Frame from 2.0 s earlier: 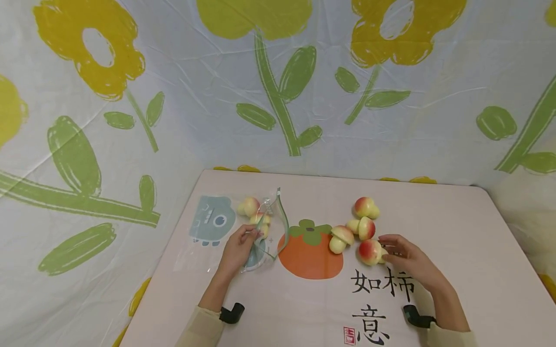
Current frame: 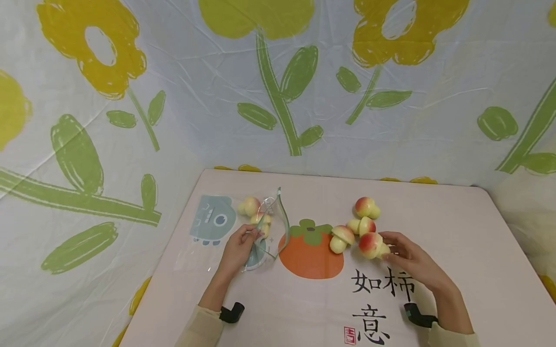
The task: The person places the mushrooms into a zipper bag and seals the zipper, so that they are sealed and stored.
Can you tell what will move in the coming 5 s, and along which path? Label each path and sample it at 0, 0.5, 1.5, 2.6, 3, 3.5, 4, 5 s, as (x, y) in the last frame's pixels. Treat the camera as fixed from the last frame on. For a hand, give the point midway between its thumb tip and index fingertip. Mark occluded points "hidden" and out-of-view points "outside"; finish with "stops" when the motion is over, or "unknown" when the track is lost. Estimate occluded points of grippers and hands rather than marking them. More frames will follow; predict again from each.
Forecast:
red-capped toy mushroom: (373, 246) (360, 237) (320, 216) (285, 215) (281, 219) (276, 221) (273, 221) (270, 219)
right hand: (383, 246) (371, 239) (330, 219) (292, 215) (287, 218) (282, 221) (278, 222) (284, 222)

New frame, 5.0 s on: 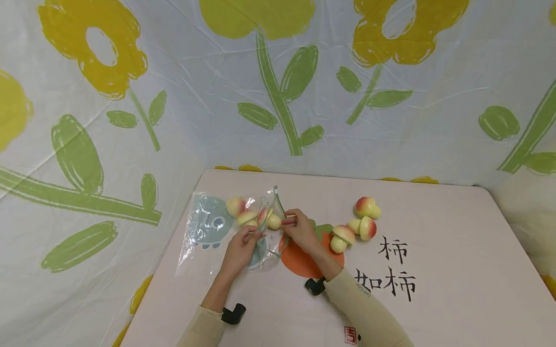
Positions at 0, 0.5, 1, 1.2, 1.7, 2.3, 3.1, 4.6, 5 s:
right hand: (284, 222) (279, 223) (282, 221) (285, 220) (302, 214) (334, 211) (374, 212) (370, 224) (373, 219)

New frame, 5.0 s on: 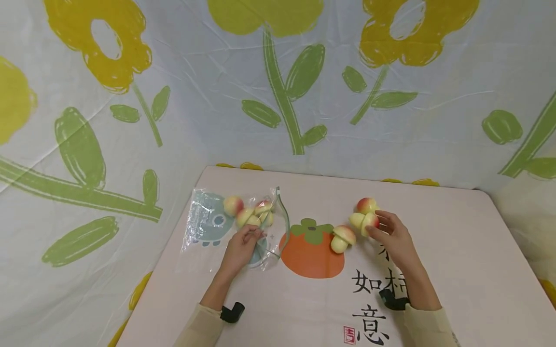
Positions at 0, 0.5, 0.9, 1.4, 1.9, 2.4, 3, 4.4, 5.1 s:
red-capped toy mushroom: (365, 223) (353, 214) (335, 211) (309, 209) (291, 213) (284, 217) (279, 220) (261, 222) (254, 220)
right hand: (374, 220) (360, 213) (342, 209) (315, 207) (296, 211) (288, 214) (284, 219) (279, 225) (290, 219)

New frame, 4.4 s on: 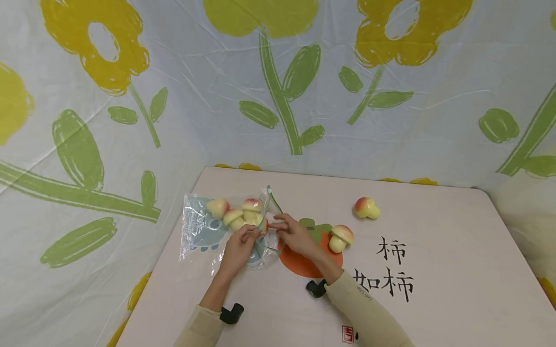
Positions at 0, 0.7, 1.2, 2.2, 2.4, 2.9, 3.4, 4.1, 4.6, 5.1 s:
right hand: (277, 225) (287, 220) (301, 215) (360, 202) (375, 198) (384, 198) (380, 205) (376, 208) (376, 207) (370, 204)

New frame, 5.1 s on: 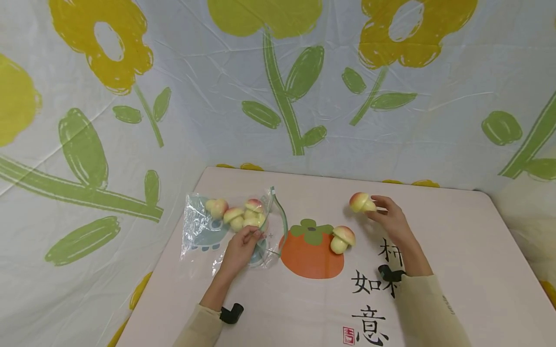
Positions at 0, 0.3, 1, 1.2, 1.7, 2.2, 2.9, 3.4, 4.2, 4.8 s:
red-capped toy mushroom: (361, 202) (355, 202) (327, 200) (315, 201) (295, 207) (282, 216) (276, 216) (274, 216) (263, 218) (263, 219)
right hand: (372, 205) (364, 203) (335, 201) (323, 202) (301, 207) (288, 216) (280, 218) (280, 218) (275, 220) (283, 219)

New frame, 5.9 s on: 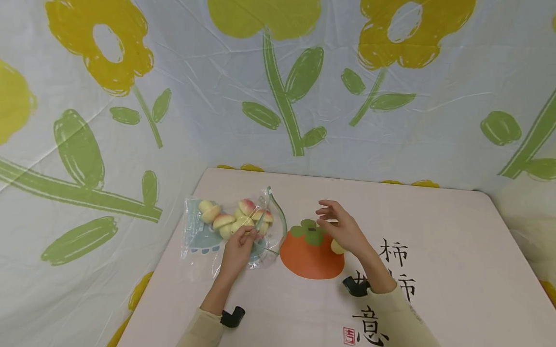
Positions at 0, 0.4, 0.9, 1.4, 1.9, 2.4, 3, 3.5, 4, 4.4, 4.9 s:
red-capped toy mushroom: (337, 247) (337, 247) (337, 247) (340, 239) (340, 239) (338, 236) (313, 221) (293, 217) (277, 223) stops
right hand: (320, 213) (337, 210) (347, 221) (346, 229) (345, 230) (345, 227) (321, 212) (299, 209) (284, 214) (283, 220) (281, 220)

